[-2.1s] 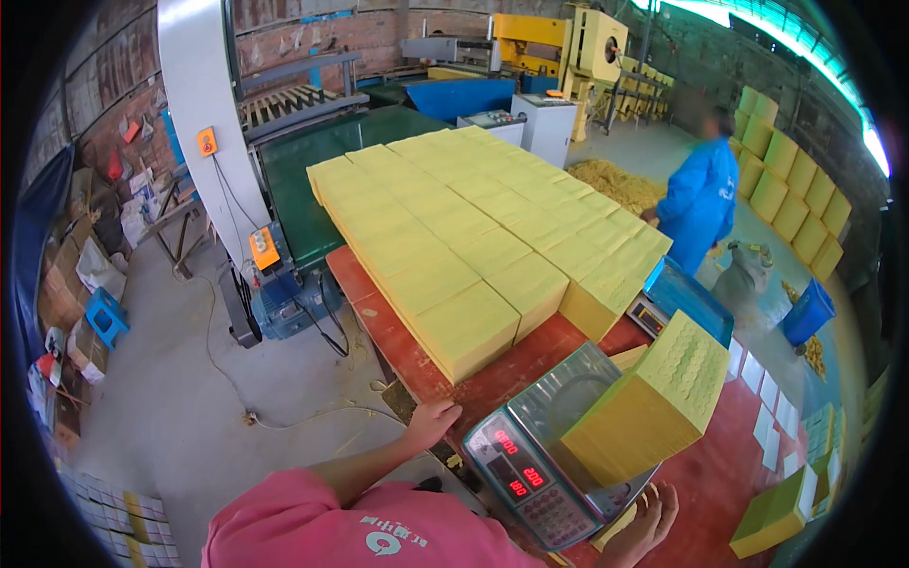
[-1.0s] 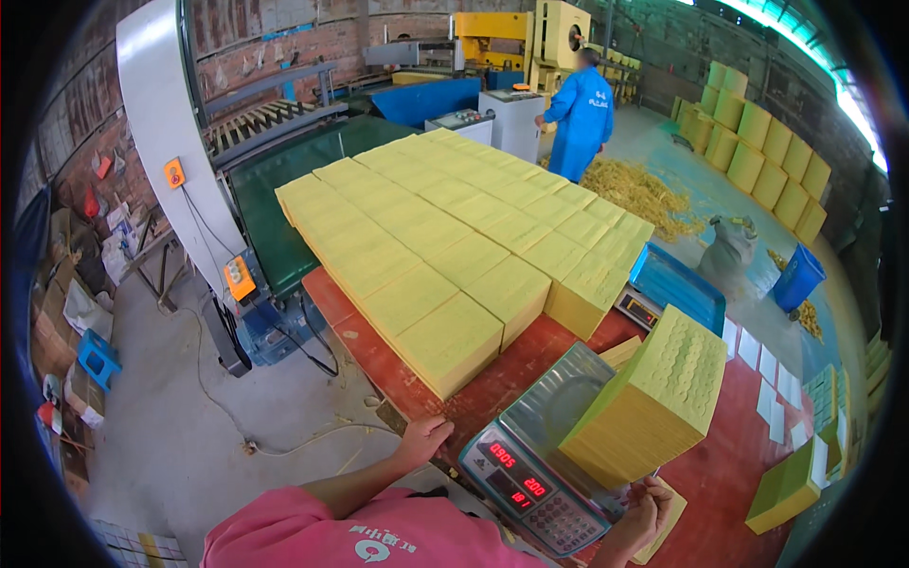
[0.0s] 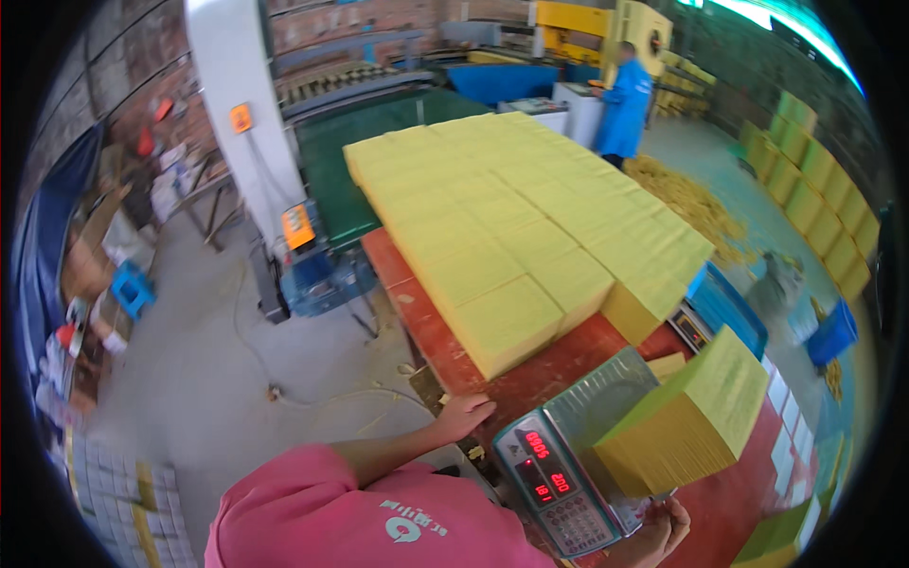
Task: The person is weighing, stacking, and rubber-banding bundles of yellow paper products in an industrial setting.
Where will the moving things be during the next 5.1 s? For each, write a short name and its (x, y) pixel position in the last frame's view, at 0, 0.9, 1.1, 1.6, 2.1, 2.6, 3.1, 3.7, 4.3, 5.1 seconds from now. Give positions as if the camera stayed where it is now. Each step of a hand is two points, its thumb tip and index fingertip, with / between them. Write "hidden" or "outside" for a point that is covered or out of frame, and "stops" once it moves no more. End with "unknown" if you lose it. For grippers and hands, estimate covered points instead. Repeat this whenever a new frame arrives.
tall yellow paper stack: (686, 416) (686, 416) (686, 416) (686, 416) (686, 416) (686, 416) (651, 413) (632, 411) (742, 481) (779, 513)
left hand: (493, 406)/(487, 417) (294, 166)/(267, 141) (287, 150)/(256, 134) (312, 152)/(287, 143) (386, 169)/(384, 168) (615, 248)/(620, 244) (703, 356)/(691, 364) (650, 349)/(638, 368) (732, 407)/(726, 417) (790, 490)/(775, 495)
right hand: (668, 513)/(672, 504) (659, 499)/(664, 492) (653, 512)/(659, 505) (643, 524)/(647, 514) (636, 534)/(642, 527) (713, 492)/(712, 476) (696, 432)/(693, 422) (572, 491)/(564, 469) (718, 547)/(714, 530) outside

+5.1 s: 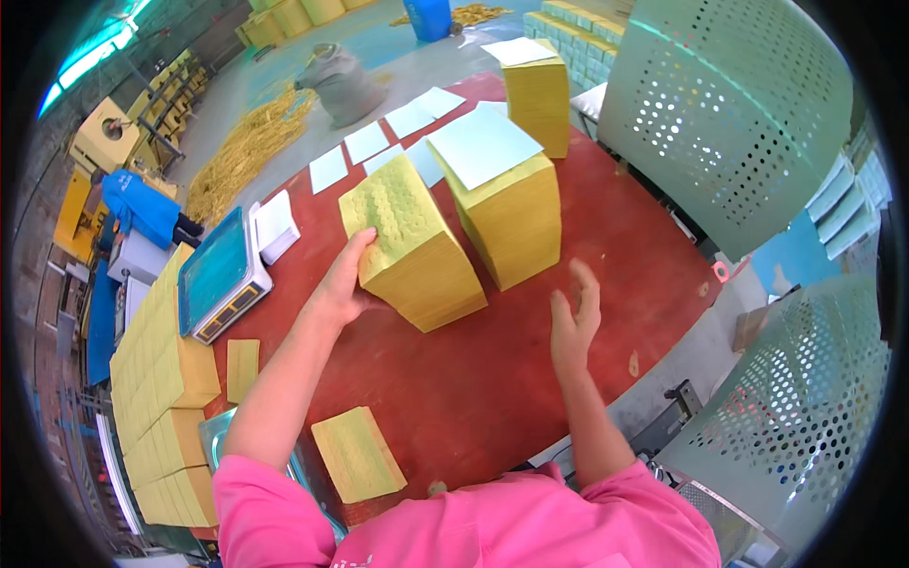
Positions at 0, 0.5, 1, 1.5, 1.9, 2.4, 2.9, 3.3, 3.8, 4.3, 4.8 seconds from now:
tall yellow paper stack: (409, 244) (453, 219) (573, 171) (556, 153) (582, 175) stops
yellow paper stack with white label: (500, 199) (531, 184) (631, 145) (620, 115) (605, 113) (615, 109) stops
silver digital scale: (227, 443) (227, 443) (227, 443) (227, 443) (227, 443) (227, 443) (227, 443) (256, 492) (281, 465) (307, 438) (337, 422)
thin pile of yellow sheets: (358, 454) (358, 454) (358, 454) (358, 454) (358, 454) (358, 454) (356, 449) (428, 402) (432, 393) stops
left hand: (372, 228)/(397, 234) (429, 200)/(445, 211) (561, 143)/(549, 158) (549, 134)/(549, 135) (301, 398)/(326, 390) (249, 545)/(258, 536) (249, 510)/(261, 501) (276, 511)/(278, 505) (237, 482)/(253, 472) (263, 469)/(272, 472) (203, 358)/(214, 350)
right hand: (552, 295)/(581, 261) (569, 240)/(568, 199) (652, 191)/(642, 161) (654, 177)/(648, 170) (609, 221)/(602, 209) (318, 461)/(305, 465) (354, 460)/(334, 438) (417, 415)/(399, 388) (308, 384)/(306, 367) (341, 379)/(340, 340) (348, 329)/(348, 290)

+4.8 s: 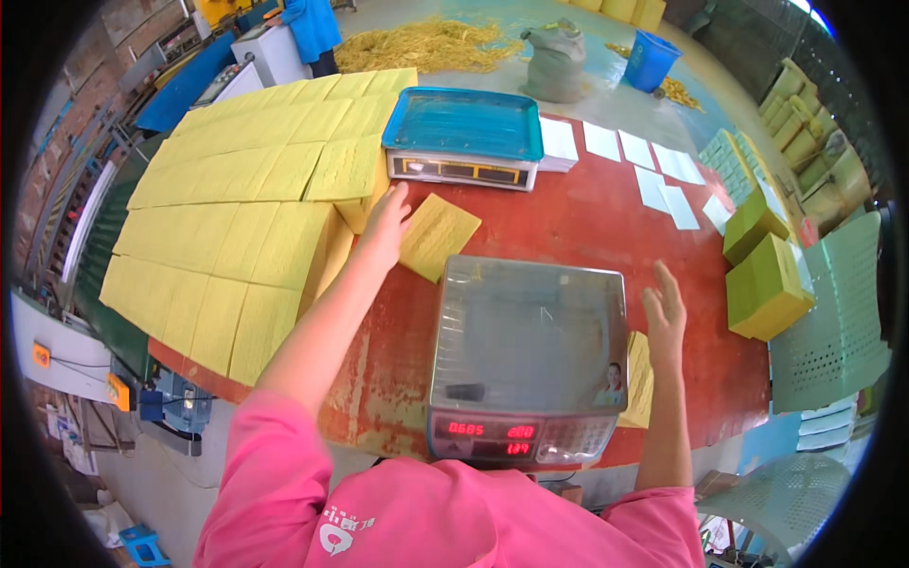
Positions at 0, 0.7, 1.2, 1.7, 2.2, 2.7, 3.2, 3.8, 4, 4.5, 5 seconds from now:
scale with blue tray: (463, 136) (463, 136) (517, 145) stops
thin pile of yellow sheets: (438, 236) (438, 236) (438, 236) (434, 234) (478, 232) (498, 226) stops
yellow paper stack: (347, 177) (347, 177) (347, 177) (347, 177) (347, 177) (358, 182) (366, 189) (415, 189) (414, 210) (388, 228) (396, 228)
left hand: (406, 187)/(402, 188) (412, 182)/(392, 166) (456, 186)/(447, 162) (408, 238)/(400, 219) (402, 201)/(393, 187) (347, 177)/(329, 183) (367, 180)/(361, 182) (414, 189)/(401, 194) (413, 209)/(399, 229) (377, 236)/(368, 238) (364, 216)/(362, 217)
right hand: (646, 291)/(657, 263) (532, 152)/(539, 152) (589, 170)/(589, 167) (552, 173)/(554, 154) (502, 247)/(478, 228) (427, 200)/(432, 195) (382, 181)/(386, 188) (436, 192)/(435, 193) (446, 222)/(436, 220) (442, 234)/(453, 239) (436, 199)/(446, 194)

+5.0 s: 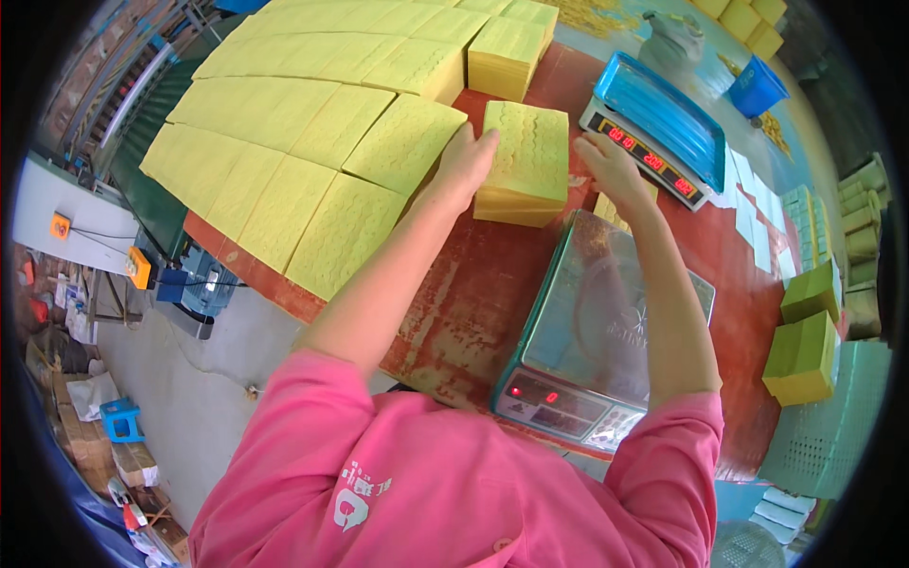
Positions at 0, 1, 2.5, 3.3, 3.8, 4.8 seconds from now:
yellow paper stack: (523, 160) (476, 237) (409, 419) (666, 317) (680, 322) (680, 322)
yellow paper stack: (504, 58) (504, 58) (504, 58) (504, 58) (514, 57) (538, 92)
left hand: (489, 136)/(481, 137) (461, 231)/(435, 195) (355, 357)/(377, 326) (600, 344)/(621, 345) (525, 69)/(493, 54) (554, 123)/(535, 71)
right hand: (576, 146)/(580, 144) (467, 190)/(474, 176) (487, 483)/(491, 443) (686, 334)/(702, 298) (669, 397)/(703, 356) (536, 361)/(537, 326)

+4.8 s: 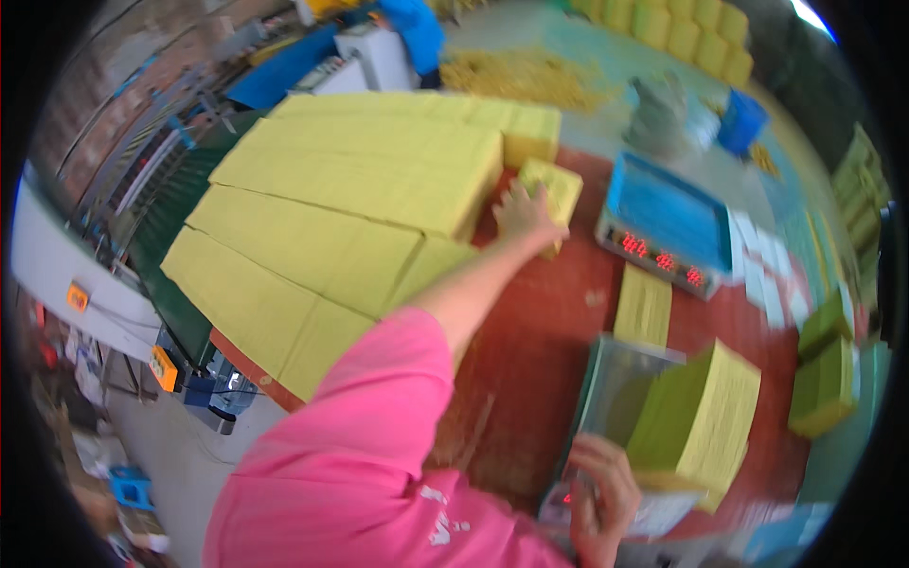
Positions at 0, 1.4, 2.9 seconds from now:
yellow paper stack: (543, 202) (538, 306) (564, 234)
left hand: (563, 235)/(538, 183) (527, 286)/(529, 282) (546, 201)/(553, 217)
right hand: (575, 485)/(575, 458) (552, 386)/(574, 339) (601, 195)/(599, 212)

